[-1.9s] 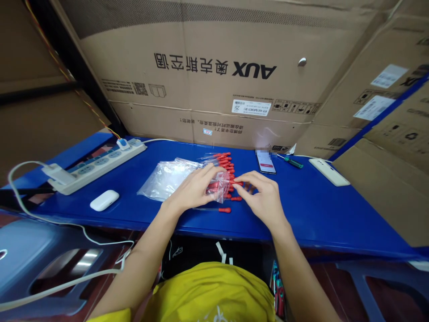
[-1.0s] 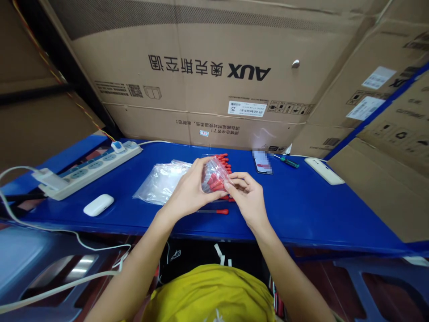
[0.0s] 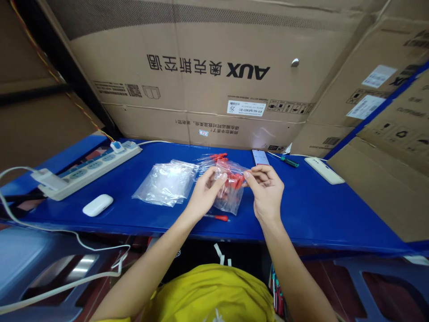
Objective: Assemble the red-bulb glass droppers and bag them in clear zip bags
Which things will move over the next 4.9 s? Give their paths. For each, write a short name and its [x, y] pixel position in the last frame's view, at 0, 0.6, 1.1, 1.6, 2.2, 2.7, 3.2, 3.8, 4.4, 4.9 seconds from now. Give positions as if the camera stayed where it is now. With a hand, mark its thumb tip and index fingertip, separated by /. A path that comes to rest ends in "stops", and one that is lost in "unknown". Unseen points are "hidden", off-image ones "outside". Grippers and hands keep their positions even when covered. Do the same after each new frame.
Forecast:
clear zip bag of red-bulb droppers: [227, 190] [225, 197] [223, 190] [226, 191] [232, 199] [232, 202] [233, 200] [227, 200] [225, 198] [227, 196]
left hand: [230, 175]/[227, 178] [230, 176]/[229, 180] [218, 170]/[217, 174] [227, 176]/[224, 180] [237, 185]/[236, 189] [235, 182]/[233, 188] [237, 187]/[236, 190] [233, 180]/[231, 184] [233, 181]/[230, 184] [236, 184]/[234, 186]
right hand: [244, 172]/[253, 172] [244, 177]/[253, 172] [243, 179]/[250, 168] [241, 185]/[243, 191] [240, 191]/[241, 196] [238, 192]/[241, 197] [238, 189]/[239, 195] [231, 185]/[232, 188] [233, 185]/[236, 190] [234, 186]/[237, 190]

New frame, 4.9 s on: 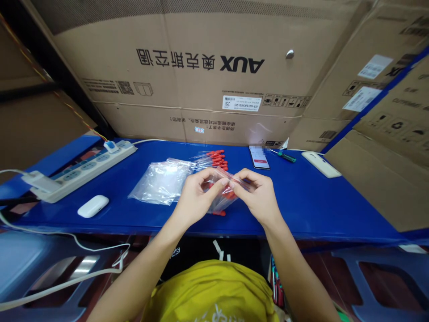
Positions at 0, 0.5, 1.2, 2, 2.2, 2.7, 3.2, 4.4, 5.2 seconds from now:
clear zip bag of red-bulb droppers: [223, 192] [221, 193] [221, 194] [222, 193] [222, 193] [232, 196] [232, 187] [271, 185] [271, 185]
clear zip bag: [156, 182] [156, 182] [156, 182] [156, 182] [156, 182] [156, 182] [156, 182] [167, 181] [168, 168]
left hand: [231, 180]/[229, 183] [230, 180]/[231, 179] [233, 185]/[229, 185] [230, 183]/[227, 187] [230, 183]/[228, 187] [231, 177]/[228, 182] [218, 167]/[216, 170] [174, 172]/[162, 164] [166, 155]/[165, 157]
right hand: [229, 183]/[233, 187] [229, 182]/[232, 189] [229, 183]/[232, 190] [231, 188]/[233, 191] [230, 187]/[231, 191] [240, 182]/[243, 188] [232, 182]/[234, 178] [229, 195]/[233, 195] [227, 195]/[231, 195]

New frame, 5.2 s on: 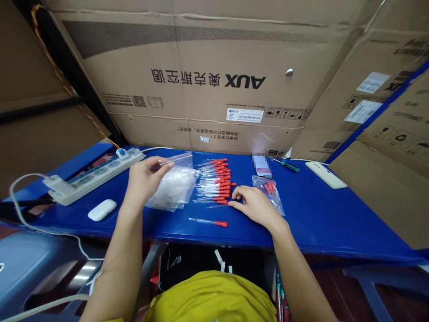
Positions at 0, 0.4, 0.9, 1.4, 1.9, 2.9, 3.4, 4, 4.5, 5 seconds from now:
clear zip bag: [174, 175] [202, 183] [214, 171] [223, 179] [221, 180] [223, 192] [209, 182] [208, 184] [212, 188] [211, 189]
red-bulb glass dropper: [217, 207] [217, 207] [217, 207] [217, 207] hidden hidden [223, 205] [243, 181] [221, 187] [213, 189]
left hand: [174, 163]/[172, 165] [214, 187]/[216, 185] [226, 188]/[222, 198] [214, 186]/[211, 196] [226, 195]/[221, 201] [220, 202]/[234, 173] [208, 192]/[215, 169] [210, 192]/[214, 171] [215, 196]/[221, 175] [216, 195]/[221, 178]
right hand: [230, 203]/[234, 204] [228, 189]/[221, 187] [224, 189]/[226, 192] [233, 182]/[238, 186] [232, 190]/[228, 181] [227, 189]/[229, 180] [236, 209]/[234, 204] [258, 179]/[259, 178] [233, 190]/[233, 186] [223, 191]/[219, 191]

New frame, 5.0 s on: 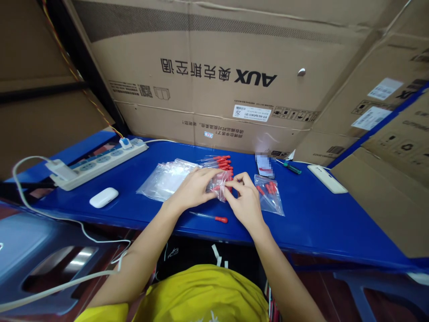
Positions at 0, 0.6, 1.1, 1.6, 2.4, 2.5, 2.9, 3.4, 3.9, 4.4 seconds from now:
clear zip bag: [214, 183] [209, 174] [211, 177] [209, 175] [217, 184] [215, 182] [210, 176] [210, 176] [211, 177] [217, 185]
red-bulb glass dropper: [209, 216] [209, 218] [243, 180] [243, 176] [219, 185] hidden hidden hidden hidden hidden
red-bulb glass dropper: hidden [212, 197] [212, 197] [212, 197] [212, 197] [212, 197] [212, 197] [219, 196] [246, 174] [220, 186]
left hand: [217, 191]/[223, 174] [209, 182]/[213, 162] [211, 184]/[217, 164] [211, 180]/[213, 160] [222, 191]/[229, 174] [218, 187]/[224, 170] [210, 182]/[213, 161] [210, 182]/[213, 163] [211, 184]/[215, 164] [219, 193]/[228, 174]
right hand: [225, 187]/[221, 187] [227, 221]/[225, 221] [254, 186]/[252, 183] [257, 184]/[255, 182] [228, 186]/[226, 189] [229, 184]/[228, 188] [227, 203]/[228, 200] [234, 201]/[233, 199] [261, 178]/[266, 177] [227, 188]/[224, 187]

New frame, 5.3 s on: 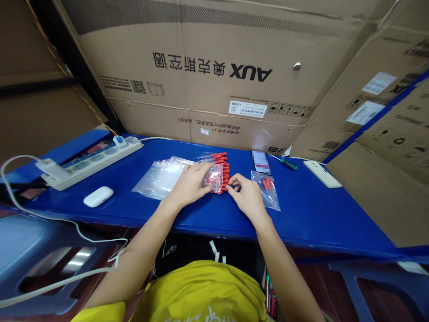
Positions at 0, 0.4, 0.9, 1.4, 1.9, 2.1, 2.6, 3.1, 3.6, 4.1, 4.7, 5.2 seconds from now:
red-bulb glass dropper: [217, 188] [218, 187] [230, 179] [236, 171] [215, 181] hidden hidden hidden hidden hidden hidden hidden
red-bulb glass dropper: hidden hidden hidden hidden hidden [215, 185] [217, 184] [236, 168] [236, 170] [215, 181] hidden hidden
left hand: [210, 184]/[216, 167] [209, 184]/[216, 167] [208, 184]/[215, 167] [209, 183]/[214, 164] [217, 188]/[223, 170] [212, 184]/[218, 165] [210, 182]/[215, 165] [209, 178]/[211, 161] [208, 179]/[211, 160] [217, 188]/[222, 170] [220, 187]/[223, 165] [221, 186]/[221, 158]
right hand: [228, 186]/[230, 187] [229, 188]/[227, 184] [240, 179]/[240, 178] [251, 169]/[252, 169] [223, 182]/[219, 181] [231, 179]/[228, 173] [229, 184]/[229, 184] [251, 172]/[255, 171] [252, 171]/[257, 173] [225, 179]/[225, 180] [223, 184]/[218, 173] [217, 186]/[221, 177]

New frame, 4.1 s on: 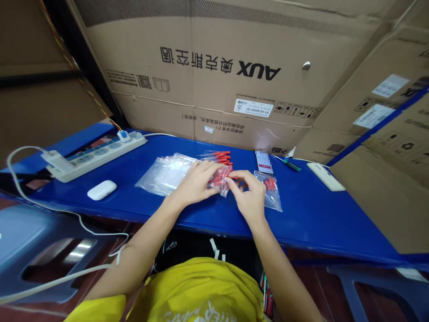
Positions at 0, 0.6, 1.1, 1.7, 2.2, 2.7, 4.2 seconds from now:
clear zip bag: [216, 180] [218, 177] [219, 173] [221, 174] [222, 183] [223, 189] [226, 188]
left hand: [220, 186]/[226, 168] [222, 186]/[226, 163] [224, 184]/[225, 156] [215, 161]/[214, 174] [221, 165]/[218, 165] [233, 177]/[233, 177] [233, 173]/[227, 177]
right hand: [229, 178]/[228, 179] [226, 182]/[222, 171] [221, 184]/[224, 175] [237, 173]/[239, 174] [239, 175]/[242, 168] [231, 180]/[232, 179] [234, 180]/[235, 186]

